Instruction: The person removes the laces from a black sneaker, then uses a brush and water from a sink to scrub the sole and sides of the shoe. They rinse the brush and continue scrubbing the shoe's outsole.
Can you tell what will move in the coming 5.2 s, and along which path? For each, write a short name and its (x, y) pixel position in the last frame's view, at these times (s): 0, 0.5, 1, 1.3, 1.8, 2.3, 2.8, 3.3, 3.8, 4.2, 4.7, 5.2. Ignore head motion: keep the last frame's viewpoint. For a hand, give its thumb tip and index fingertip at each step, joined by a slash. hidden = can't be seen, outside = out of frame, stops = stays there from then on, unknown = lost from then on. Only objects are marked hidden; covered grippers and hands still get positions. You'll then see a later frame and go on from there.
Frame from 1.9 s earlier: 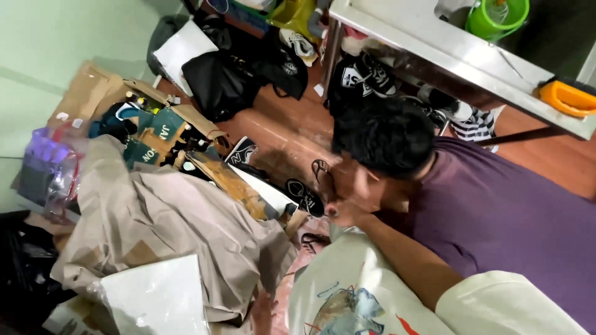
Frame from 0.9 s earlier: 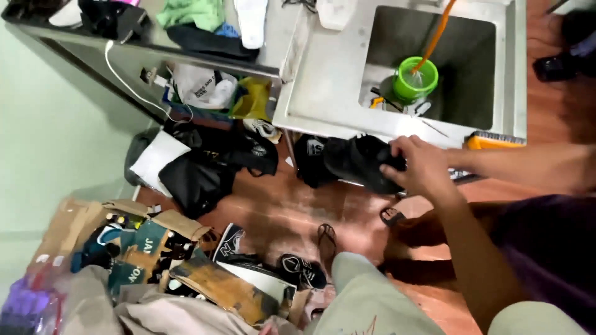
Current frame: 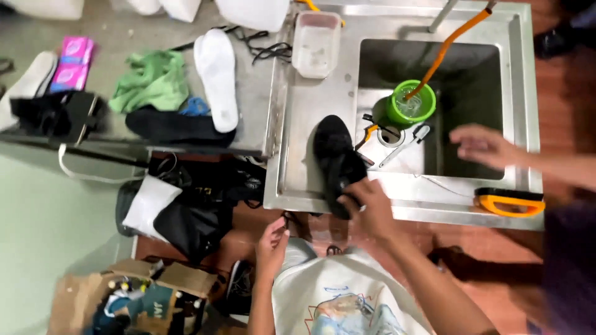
black sneaker: (339, 166) (333, 153) (340, 151) (341, 146) (339, 149) (338, 154) (339, 154) (336, 155) (335, 157) stops
black shoelace: hidden (332, 145) (332, 147) (334, 146) (332, 147) (329, 148) (316, 149) (328, 150) (328, 148) (335, 140) (333, 143) (330, 150)
left hand: (286, 232)/(284, 220) (318, 163)/(313, 156) (325, 160)/(323, 156) (332, 155)/(332, 150) (327, 151)/(330, 145) (310, 147)/(311, 149) (298, 142)/(302, 142) (326, 160)/(318, 156) (321, 156)/(317, 151) (332, 151)/(326, 142) (333, 150)/(330, 147) (336, 154)/(334, 147)
right hand: (344, 197)/(348, 192) (344, 155)/(343, 148) (336, 148)/(332, 145) (334, 154)/(333, 149) (337, 152)/(337, 150) (349, 149)/(347, 152) (376, 121)/(372, 106) (334, 158)/(333, 150) (335, 154)/(335, 148) (337, 152)/(335, 145) (339, 154)/(338, 146) (341, 156)/(338, 144)

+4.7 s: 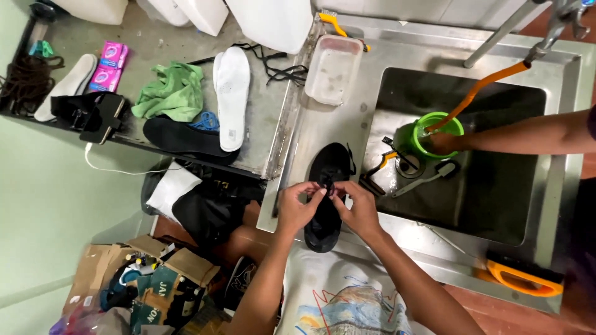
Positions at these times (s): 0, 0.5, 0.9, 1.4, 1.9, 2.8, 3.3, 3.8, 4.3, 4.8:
black shoelace: (327, 184) (321, 192) (323, 192) (315, 187) (316, 189) (311, 189) (312, 190) (311, 189) (320, 192) (330, 185)
black insole: (189, 138) (189, 138) (189, 138) (189, 138) (183, 139) (159, 104) (171, 117) (203, 140) stops
left hand: (324, 192)/(322, 189) (326, 198)/(325, 190) (311, 189)/(311, 185) (212, 162)/(212, 140) (201, 141)/(205, 129) (138, 103)/(129, 90) (147, 103)/(138, 95) (223, 157)/(208, 147) (325, 201)/(319, 193) (326, 186)/(323, 184)

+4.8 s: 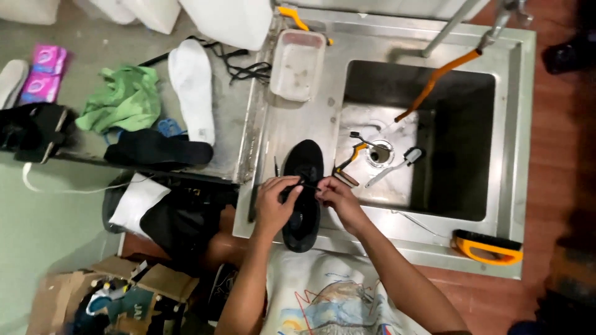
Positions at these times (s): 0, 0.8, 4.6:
black sneaker: (303, 195) (312, 198) (314, 189)
black shoelace: (306, 185) (317, 187) (321, 190)
left hand: (302, 187)/(299, 185) (314, 201)/(317, 198) unknown
right hand: (318, 194)/(317, 191) (316, 192)/(312, 186) (334, 212)/(336, 197)

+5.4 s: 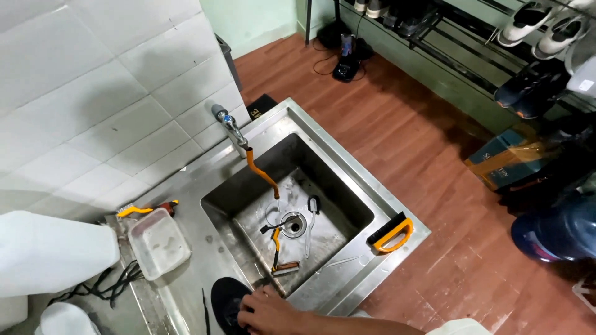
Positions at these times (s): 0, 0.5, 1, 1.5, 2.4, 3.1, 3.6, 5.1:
black sneaker: (233, 307) (243, 327) (239, 331) outside outside (238, 328) (238, 330) (246, 309)
black shoelace: (206, 312) (209, 334) outside outside (244, 295) (230, 319) (258, 282) (250, 293)
right hand: (249, 327)/(243, 322) outside/(235, 333) outside (235, 320)/(237, 318) (247, 267)/(252, 265) (241, 334)/(241, 329) (270, 255)/(271, 252) (259, 310)/(259, 303)

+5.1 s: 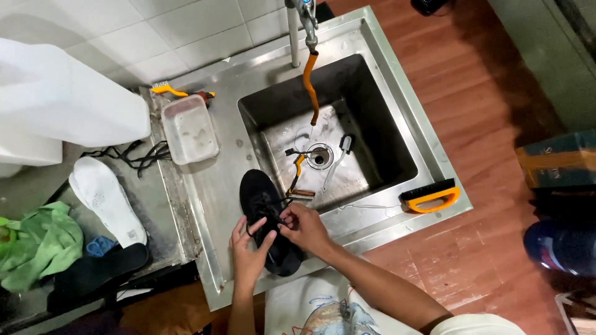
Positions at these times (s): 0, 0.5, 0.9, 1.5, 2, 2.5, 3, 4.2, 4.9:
black shoelace: (276, 208) (262, 216) (262, 214) (283, 203) (268, 207) (260, 213) (250, 227) (264, 198) (296, 172)
left hand: (273, 233)/(265, 219) (254, 226)/(252, 225) (222, 227)/(221, 215) (275, 226)/(271, 223) (272, 226)/(271, 224) (248, 228)/(245, 233) (230, 226)/(219, 225) (251, 209)/(252, 212) (243, 215)/(251, 215)
right hand: (281, 226)/(282, 220) (284, 226)/(287, 221) (285, 225)/(288, 217) (374, 198)/(365, 195) (377, 225)/(368, 203) (281, 226)/(281, 211) (289, 219)/(287, 205) (278, 191)/(276, 205) (341, 144)/(334, 143)

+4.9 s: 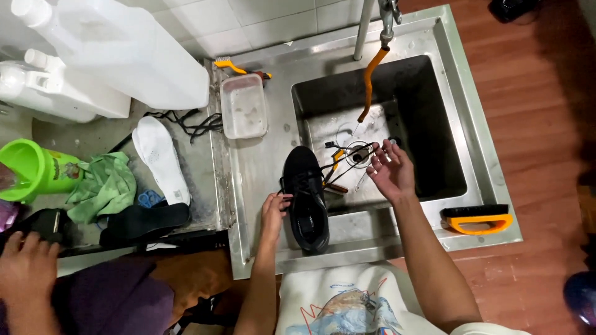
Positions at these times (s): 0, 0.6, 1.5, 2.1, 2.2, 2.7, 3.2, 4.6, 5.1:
black shoelace: (340, 164) (282, 178) (291, 184) (290, 185) (290, 185) (288, 187) (303, 184) (278, 183) (305, 185)
left hand: (280, 196)/(287, 197) (287, 201)/(262, 188) (295, 205)/(290, 195) (297, 202)/(293, 175) (300, 201)/(301, 174) (274, 182)/(276, 184) (310, 200)/(306, 196) (272, 191)/(247, 170) (305, 190)/(301, 186)
right hand: (393, 144)/(385, 142) (367, 168)/(366, 157) (309, 202)/(310, 188) (306, 193)/(305, 185) (311, 195)/(312, 183) (320, 204)/(322, 192) stops

